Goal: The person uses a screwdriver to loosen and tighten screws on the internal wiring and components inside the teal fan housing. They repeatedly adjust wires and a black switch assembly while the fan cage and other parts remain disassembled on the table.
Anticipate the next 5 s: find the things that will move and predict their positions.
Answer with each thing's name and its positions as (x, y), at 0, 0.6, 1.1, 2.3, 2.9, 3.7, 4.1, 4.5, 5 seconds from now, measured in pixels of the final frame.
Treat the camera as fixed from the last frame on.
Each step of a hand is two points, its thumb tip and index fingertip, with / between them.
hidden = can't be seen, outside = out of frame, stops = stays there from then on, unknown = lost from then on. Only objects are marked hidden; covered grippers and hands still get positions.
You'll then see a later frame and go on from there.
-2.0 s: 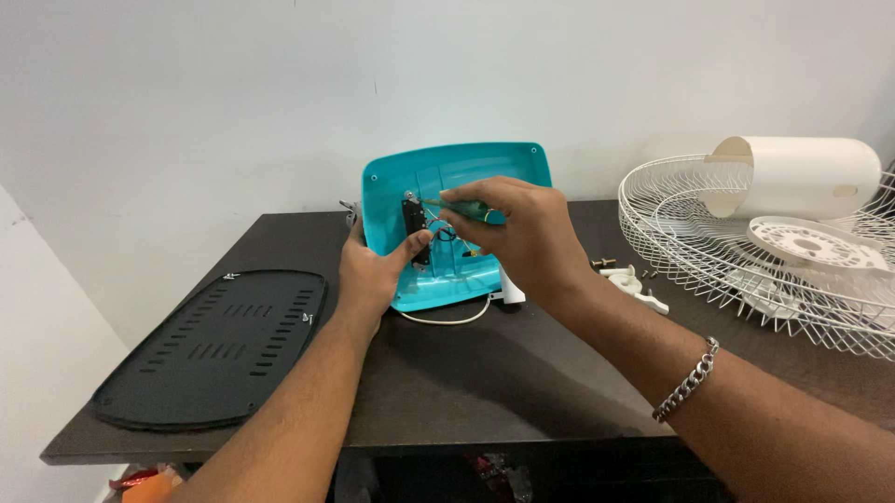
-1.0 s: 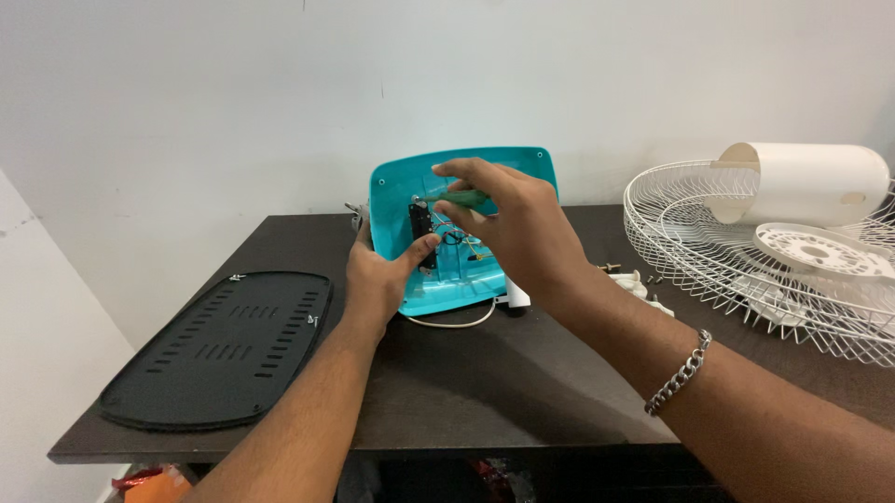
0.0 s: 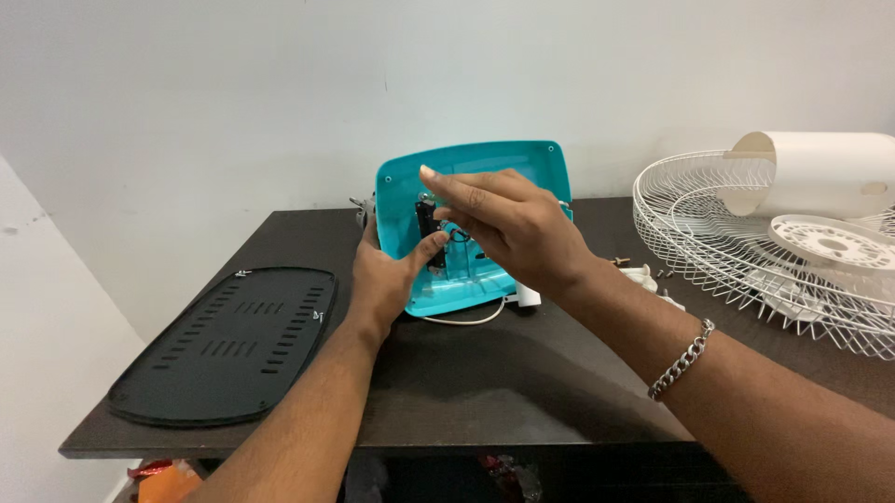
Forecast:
green-handled screwdriver: hidden (460, 186) (440, 196) hidden hidden hidden hidden hidden hidden
right hand: (442, 220)/(418, 168) (459, 208)/(448, 158) (447, 216)/(429, 173) (439, 224)/(408, 182) (442, 210)/(422, 164) (431, 213)/(416, 188) (440, 223)/(417, 185) (435, 233)/(407, 199) (432, 221)/(433, 202)

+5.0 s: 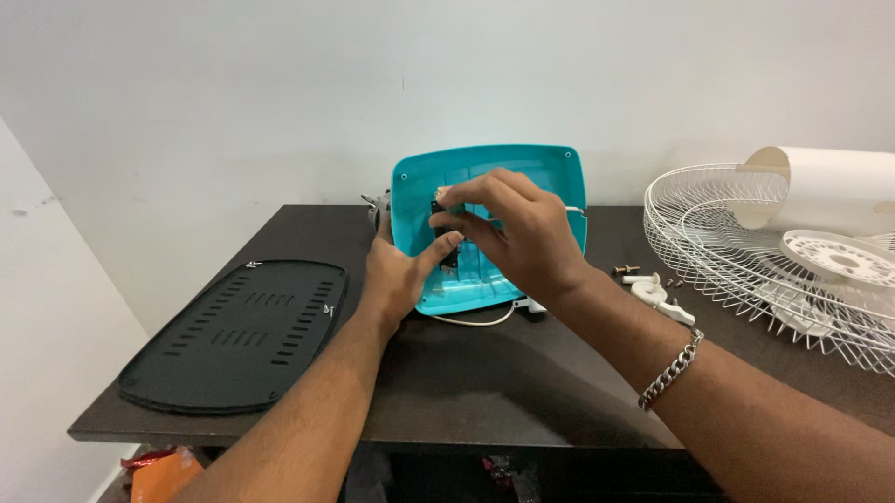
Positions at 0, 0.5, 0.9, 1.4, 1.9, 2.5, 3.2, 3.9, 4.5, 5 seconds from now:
green-handled screwdriver: hidden hidden hidden (461, 204) (455, 191) (480, 175) (473, 202) (473, 194) (467, 199) hidden
left hand: (459, 237)/(424, 211) (458, 237)/(424, 210) (461, 239)/(421, 210) (461, 240)/(422, 214) (461, 240)/(426, 215) (464, 239)/(420, 215) (460, 232)/(420, 222) stops
right hand: (448, 220)/(449, 201) (476, 216)/(443, 193) (466, 209)/(454, 186) (440, 212)/(458, 193) (468, 198)/(442, 169) (466, 187)/(478, 165) (488, 218)/(517, 227) (497, 202)/(510, 216) (478, 196)/(470, 208) (498, 237)/(510, 238)

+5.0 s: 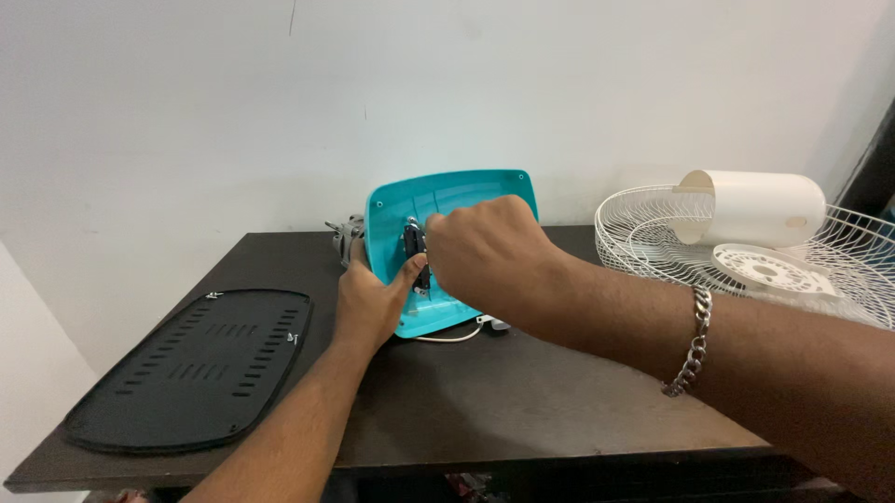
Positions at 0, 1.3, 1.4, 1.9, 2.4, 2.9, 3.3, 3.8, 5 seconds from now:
green-handled screwdriver: hidden (486, 274) (484, 280) (479, 290) (482, 294) (482, 296) (520, 268) (505, 288) (474, 312)
small silver screw: (291, 337) (291, 337) (291, 337) (291, 337) (297, 337) (294, 310) (385, 289) hidden hidden
left hand: (426, 257)/(385, 248) (420, 260)/(390, 238) (414, 250)/(375, 234) (293, 341)/(298, 322) (295, 344)/(295, 342) (295, 314)/(290, 315) (385, 297)/(376, 299) (475, 307)/(471, 294) (427, 378)/(425, 372)
right hand: (461, 256)/(472, 256) (477, 283)/(494, 289) (470, 293)/(491, 299) (465, 308)/(490, 305) (468, 307)/(494, 308) (467, 308)/(493, 315) (497, 271)/(489, 269) (475, 298)/(468, 310) (458, 322)/(458, 318)

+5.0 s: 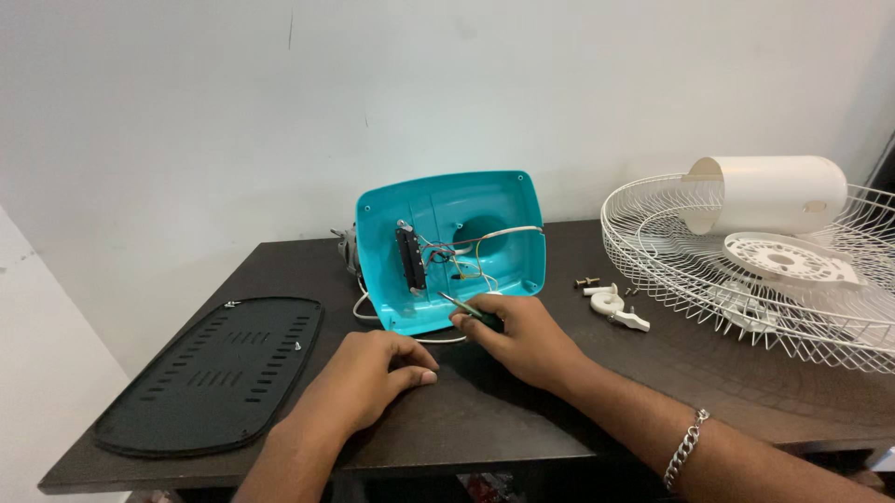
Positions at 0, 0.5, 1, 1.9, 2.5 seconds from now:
green-handled screwdriver: (474, 312) (471, 297) (486, 287) (488, 294) (491, 293)
left hand: (429, 379)/(427, 373) (451, 310)/(438, 295) (419, 291)/(392, 263) (435, 287)/(397, 288) (410, 277)/(401, 280)
right hand: (457, 322)/(458, 318) (463, 314)/(450, 314) (467, 308)/(461, 305) stops

